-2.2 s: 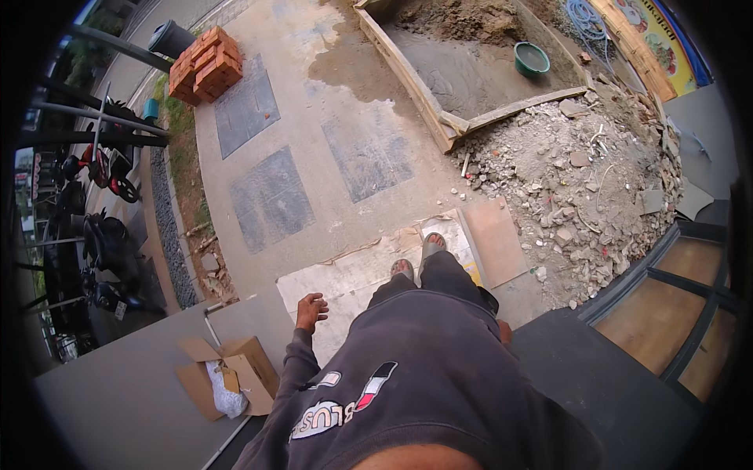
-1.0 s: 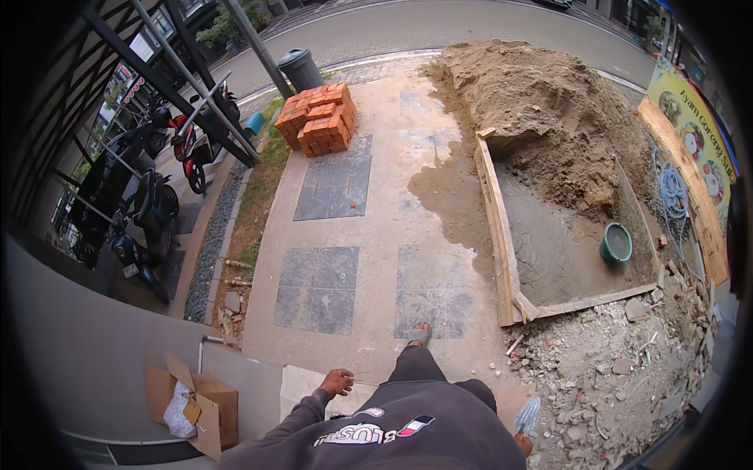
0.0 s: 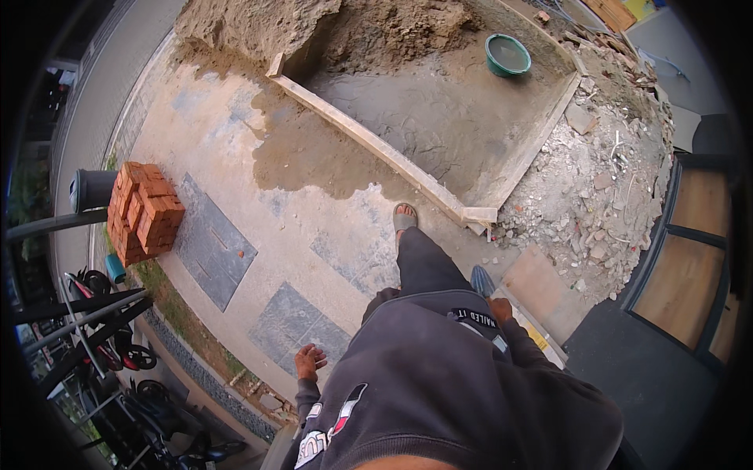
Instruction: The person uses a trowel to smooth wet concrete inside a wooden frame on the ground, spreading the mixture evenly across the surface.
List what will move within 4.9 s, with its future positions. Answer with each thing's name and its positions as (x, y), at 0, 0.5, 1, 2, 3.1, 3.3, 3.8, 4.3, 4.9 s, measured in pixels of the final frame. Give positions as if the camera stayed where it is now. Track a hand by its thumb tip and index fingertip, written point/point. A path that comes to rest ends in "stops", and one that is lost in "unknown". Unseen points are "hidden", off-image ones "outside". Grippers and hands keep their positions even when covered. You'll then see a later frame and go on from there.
metal trowel with wooden handle: (484, 284) (483, 209) (445, 248) (453, 227) (439, 249) (448, 237) (467, 201) (446, 178) (428, 137)
left hand: (314, 343)/(313, 338) (290, 280)/(292, 278) (236, 173)/(240, 171) (276, 169)/(279, 169) (266, 177)/(269, 176) (270, 188)/(272, 186) (306, 162)/(306, 151) (342, 167)/(341, 154) (333, 162)/(333, 150)
right hand: (485, 302)/(489, 306) (487, 236)/(487, 236) (443, 267)/(441, 277) (449, 247)/(445, 254) (439, 267)/(437, 274) (449, 258)/(452, 262) (469, 235)/(477, 224) (455, 209)/(460, 196) (443, 153)/(445, 148)

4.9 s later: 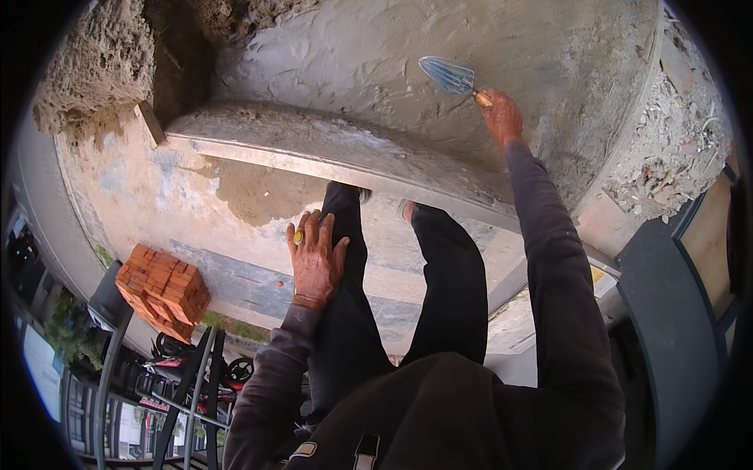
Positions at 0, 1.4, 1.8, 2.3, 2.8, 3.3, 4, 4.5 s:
metal trowel with wooden handle: (455, 80) (416, 75) (402, 80) (420, 62) (390, 65) (434, 88) (429, 78) (393, 73)
left hand: (342, 241)/(330, 217) (338, 253)/(325, 228) stops
right hand: (488, 106)/(487, 95) (452, 83)/(442, 74) (435, 101)/(429, 88) (434, 90)/(436, 84) (415, 77)/(414, 75) (460, 110)/(457, 99) (451, 102)/(449, 93) (418, 93)/(416, 86)

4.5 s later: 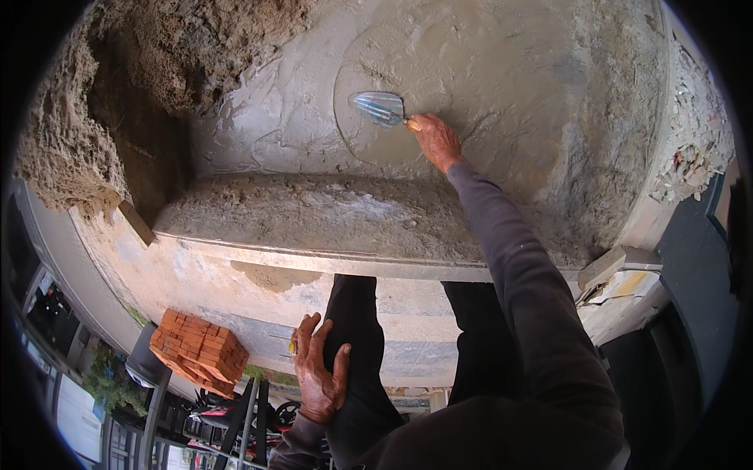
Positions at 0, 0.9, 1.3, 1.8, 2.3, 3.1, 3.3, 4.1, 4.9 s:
metal trowel with wooden handle: (386, 110) (399, 76) (503, 99) (442, 142) (454, 151) (451, 168) (450, 166) (434, 157) (401, 148)
right hand: (419, 129)/(415, 120) (428, 95)/(430, 92) (508, 132)/(509, 125) (474, 153)/(468, 146) (485, 168)/(479, 160) (493, 179)/(477, 165) (489, 175)/(474, 160) (473, 172)/(458, 159) (442, 161)/(432, 152)

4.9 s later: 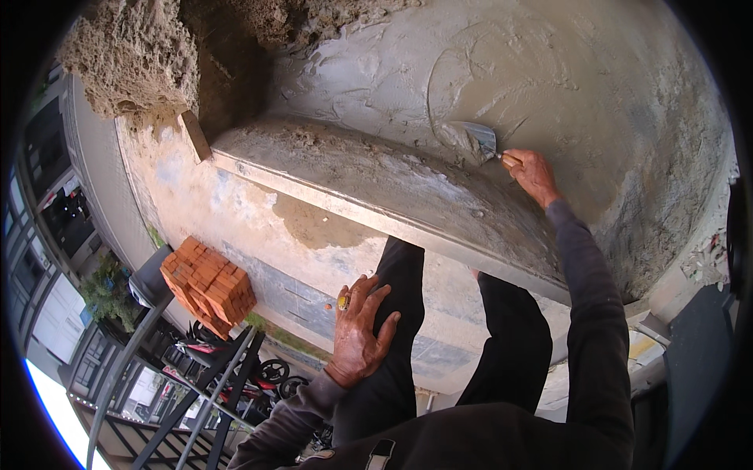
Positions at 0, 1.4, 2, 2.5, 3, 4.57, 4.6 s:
metal trowel with wooden handle: (481, 143) (321, 84) (377, 71) (346, 88) (323, 91) (309, 100) (309, 97)
right hand: (516, 167)/(508, 156) (346, 94)/(339, 83) (390, 91)/(391, 80) (369, 99)/(366, 93) (342, 93)/(339, 92) (335, 102)/(323, 94) (334, 104)/(322, 96)

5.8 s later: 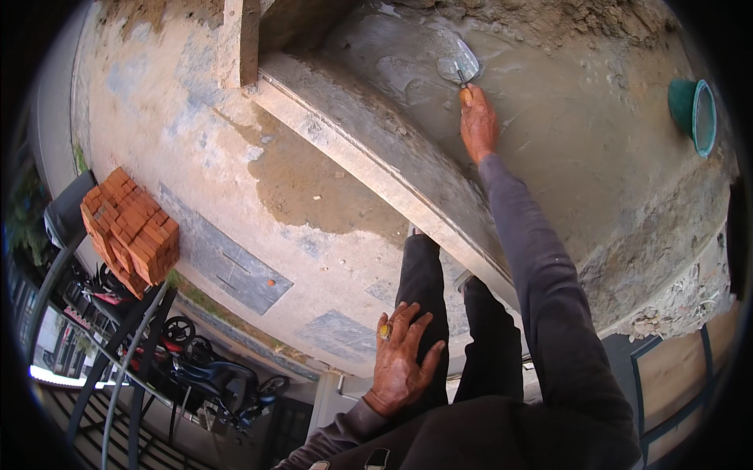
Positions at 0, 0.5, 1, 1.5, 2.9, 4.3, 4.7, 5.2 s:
metal trowel with wooden handle: (459, 67) (483, 79) (466, 117) (461, 103) (541, 111) (498, 162) (497, 156) (507, 173)
right hand: (467, 104)/(472, 87) (490, 109)/(488, 94) (489, 140)/(484, 124) (479, 127)/(475, 114) (536, 139)/(540, 130) (512, 189)/(509, 176) (511, 188)/(507, 172) (518, 207)/(516, 189)

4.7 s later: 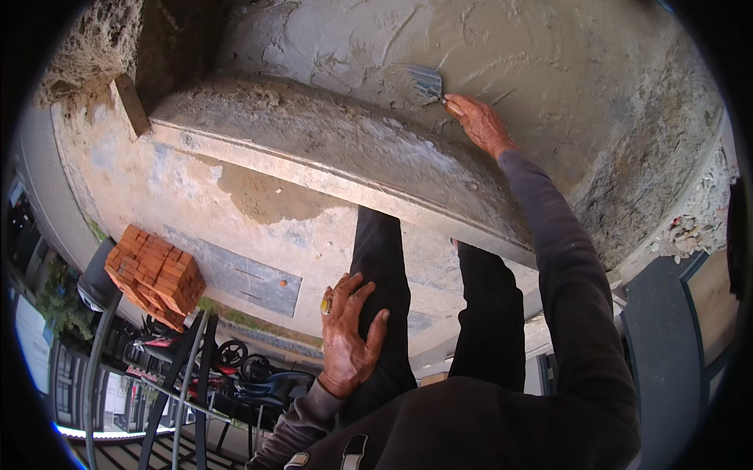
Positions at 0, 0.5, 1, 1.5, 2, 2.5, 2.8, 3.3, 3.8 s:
metal trowel with wooden handle: (429, 86) (448, 99) (469, 101) (485, 72) (459, 48) (487, 81) (555, 105) (549, 77) (558, 99)
right hand: (460, 113)/(448, 97) (477, 131)/(467, 113) (497, 138)/(487, 117) (499, 113)/(497, 93) (477, 84)/(477, 68) (500, 115)/(501, 102) (546, 132)/(551, 126) (542, 101)/(547, 92) (552, 122)/(557, 109)

